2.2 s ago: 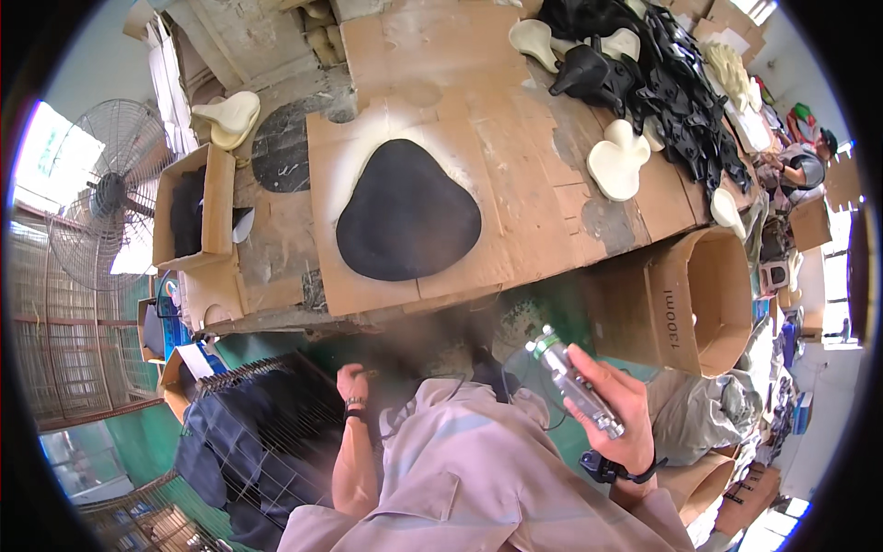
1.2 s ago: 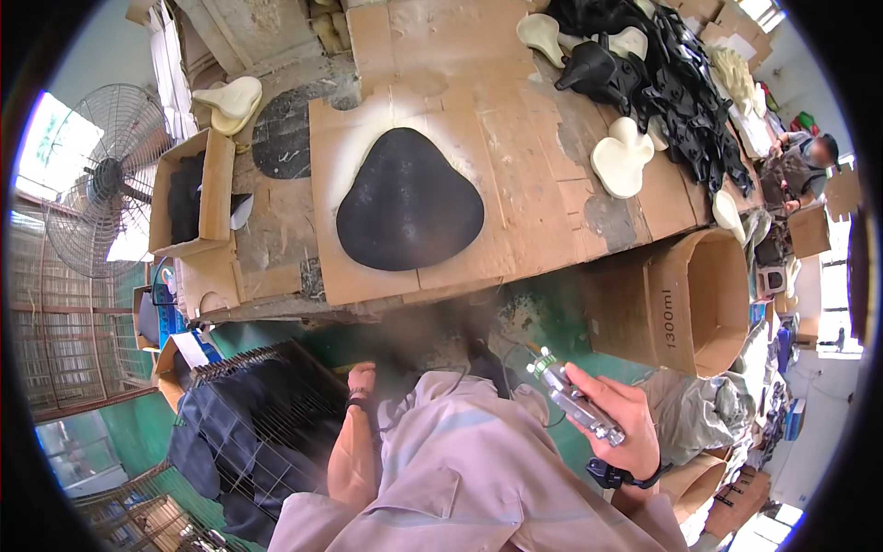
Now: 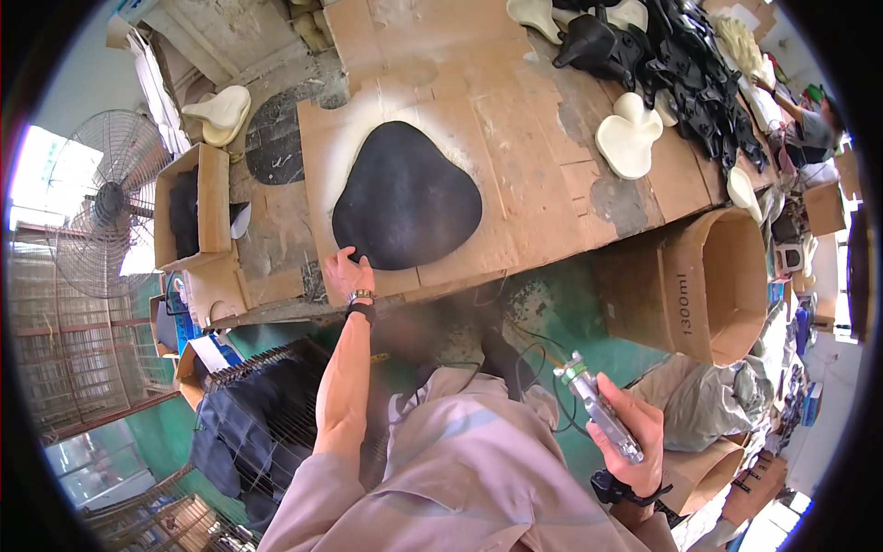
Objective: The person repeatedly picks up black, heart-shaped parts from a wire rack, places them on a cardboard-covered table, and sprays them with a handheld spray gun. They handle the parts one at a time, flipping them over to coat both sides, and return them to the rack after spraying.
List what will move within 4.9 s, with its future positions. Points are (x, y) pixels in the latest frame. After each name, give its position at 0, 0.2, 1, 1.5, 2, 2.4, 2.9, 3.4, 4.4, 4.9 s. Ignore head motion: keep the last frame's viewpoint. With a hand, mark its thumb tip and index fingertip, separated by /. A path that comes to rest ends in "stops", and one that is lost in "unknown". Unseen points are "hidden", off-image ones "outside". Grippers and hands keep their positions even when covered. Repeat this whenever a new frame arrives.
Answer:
metal spray gun: (597, 408) (582, 414) (589, 382) (495, 361) (395, 410) (363, 425) (370, 417) (440, 391) (556, 390) (557, 409)
black heart-shaped saddle cover: (407, 201) (405, 203) (377, 172) (239, 316) (300, 545) outside (268, 488) stops
left hand: (363, 261)/(350, 251) (361, 260)/(349, 250) (308, 179)/(309, 168) (255, 400)/(250, 394) (317, 551)/(302, 545) outside (441, 528)/(437, 534) (391, 499)/(386, 507) (378, 406)/(377, 400) (377, 396)/(376, 389)
right hand: (596, 431)/(599, 379) (589, 444)/(589, 375) (582, 400)/(591, 352) (506, 386)/(482, 345) (405, 423)/(375, 399) (379, 436)/(346, 417) (392, 432)/(358, 410) (451, 411)/(418, 381) (551, 411)/(555, 359) (553, 428)/(556, 381)

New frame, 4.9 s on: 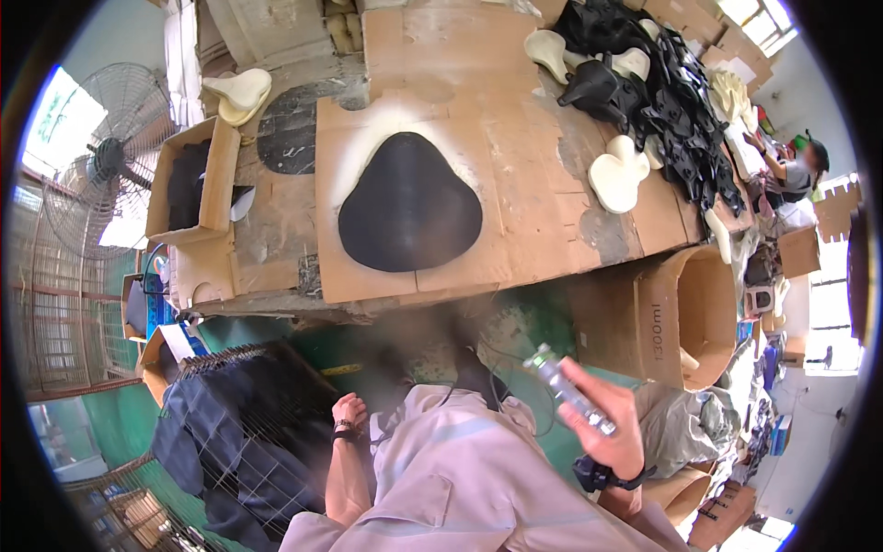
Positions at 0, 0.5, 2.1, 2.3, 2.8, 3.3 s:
metal spray gun: (568, 391) (559, 355) (586, 408) (541, 416) (589, 400) (598, 406)
left hand: (354, 401)/(353, 394) (348, 402)/(351, 396) (351, 386)/(356, 381) (350, 386)/(355, 382) (355, 386)/(357, 381) (359, 341)/(357, 334)
right hand: (563, 410)/(568, 364) (553, 373)/(566, 322) (580, 425)/(586, 377) (556, 435)/(549, 379) (579, 418)/(594, 371) (584, 431)/(593, 388)

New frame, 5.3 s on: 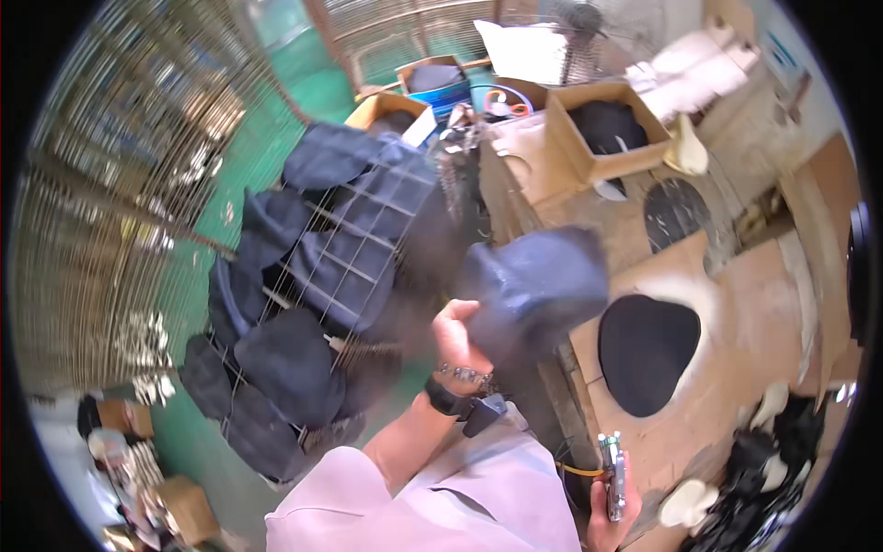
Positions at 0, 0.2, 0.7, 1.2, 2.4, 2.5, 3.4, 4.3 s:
metal spray gun: (614, 476) (609, 433) (583, 419) (606, 437) (524, 364) (520, 358) (612, 440) (619, 528)
black heart-shaped saddle cover: (535, 287) (425, 264) (341, 265) (341, 286) (295, 281) (456, 271) stops
left hand: (472, 294)/(494, 284) (389, 266)/(400, 255) (326, 319)/(328, 309) (413, 311)/(411, 310) (352, 255)/(348, 244) (374, 257)/(372, 245) (433, 374)/(432, 372) (467, 335)/(471, 337)
right hand: (603, 484)/(618, 462) (593, 455)/(605, 430) (575, 432)/(586, 400) (590, 450)/(599, 433) (532, 389)/(529, 356) (526, 384)/(521, 351) (595, 453)/(623, 421) (599, 532)/(639, 519)

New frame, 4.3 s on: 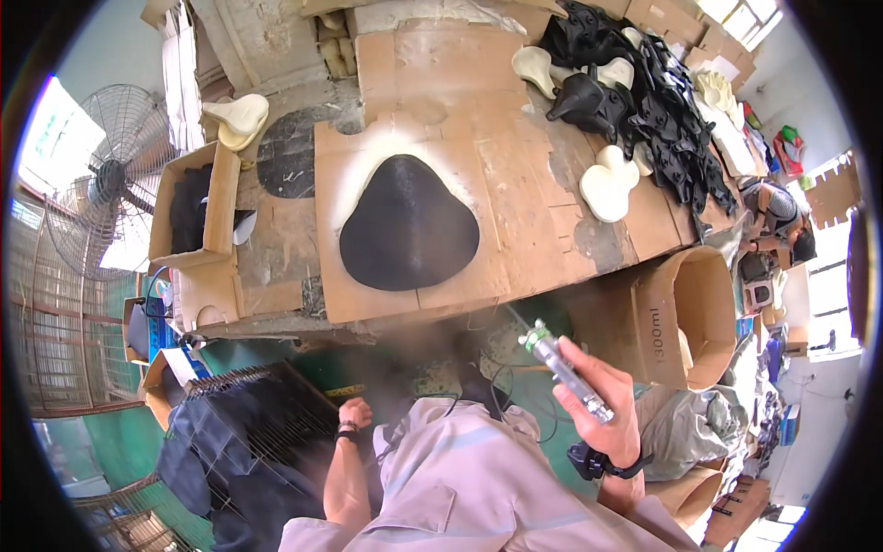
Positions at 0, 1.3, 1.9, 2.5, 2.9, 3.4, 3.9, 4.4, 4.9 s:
metal spray gun: (566, 373) (580, 367) (551, 398) (566, 383) (589, 383) (563, 407) (598, 376) (604, 359) (572, 339)
black heart-shaped saddle cover: (408, 228) (408, 228) (408, 228) (408, 228) (408, 228) (408, 228) (410, 229) (416, 225) (270, 184)
left hand: (361, 403)/(363, 399) (372, 412)/(372, 409) (373, 399)/(374, 395) (374, 404)/(376, 404) (373, 390)/(373, 383) (364, 285)/(355, 278) (363, 270)/(355, 267) (370, 234)/(372, 227) (233, 251)/(223, 210)
right hand: (560, 396)/(565, 347) (576, 383)/(582, 338) (559, 418)/(551, 368) (568, 408)/(562, 358) (584, 401)/(587, 352) (568, 416)/(566, 372) (591, 389)/(601, 346) (599, 373)/(607, 332) (565, 358)/(558, 317)

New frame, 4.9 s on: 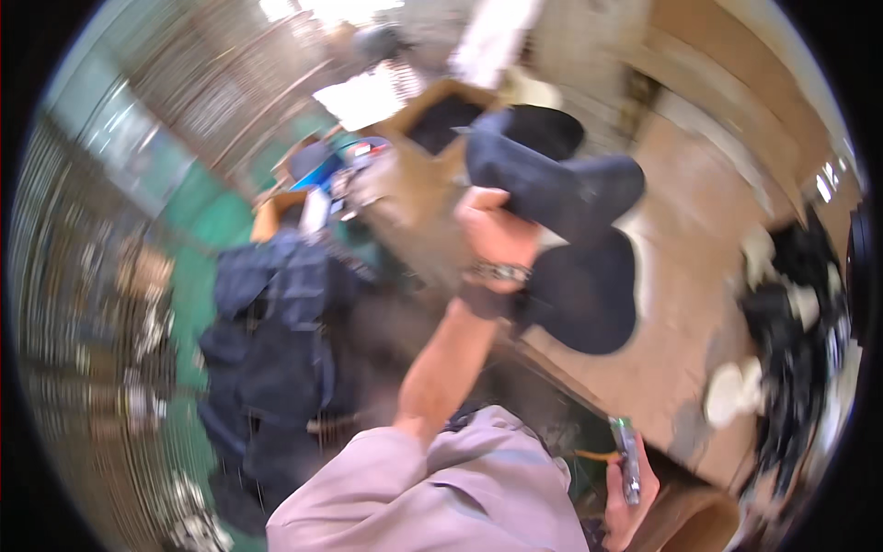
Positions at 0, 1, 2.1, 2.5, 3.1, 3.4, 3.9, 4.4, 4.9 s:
metal spray gun: (628, 460) (517, 400) (477, 377) (445, 352) (393, 333) (384, 335) (408, 341) (422, 355) (450, 366)
black heart-shaped saddle cover: (552, 177) (277, 251) (292, 282) stops
black heart-shaped saddle cover: (244, 276) (244, 276) (244, 276) (241, 283) (239, 295) (240, 294) (238, 288) stops
wire grid shelf: hidden hidden hidden hidden hidden hidden (120, 329) (93, 367) (135, 381)
left hand: (494, 194)/(509, 161) (257, 297)/(259, 282) (235, 310)/(232, 311) (232, 311)/(231, 310) (220, 323)/(215, 325) (221, 324)/(216, 326) (185, 318)/(182, 316) (97, 359)/(86, 355) (71, 347)/(71, 347)
right hand: (612, 467)/(634, 437) (511, 417)/(514, 385) (475, 392)/(473, 361) (441, 365)/(445, 336) (397, 342)/(390, 318) (386, 342)/(384, 321) (411, 352)/(406, 325) (430, 365)/(416, 345) (449, 378)/(435, 349)

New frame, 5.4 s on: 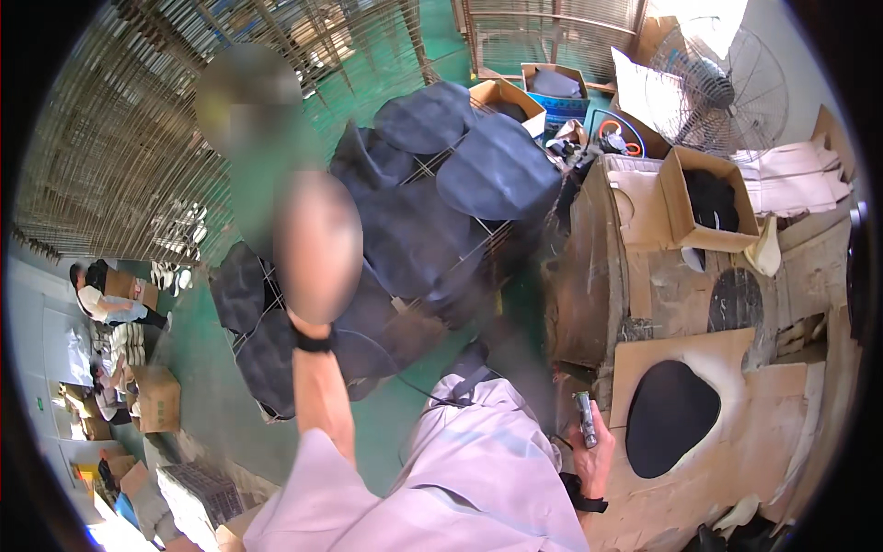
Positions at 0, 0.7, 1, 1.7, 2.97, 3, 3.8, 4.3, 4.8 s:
metal spray gun: (585, 418) (595, 493) outside outside outside outside (609, 549) outside outside
wire grid shelf: (379, 235) (646, 362) stops
left hand: (344, 217)/(339, 203) (455, 384)/(451, 382) (461, 364)/(462, 363) (498, 357)/(504, 356) (627, 421)/(661, 405) (630, 420)/(665, 404) (479, 336)/(475, 333) (502, 343)/(503, 340) (506, 346)/(505, 345)
right hand: (576, 432)/(592, 403) (582, 498)/(608, 482) outside outside outside outside (591, 550)/(629, 547) outside outside

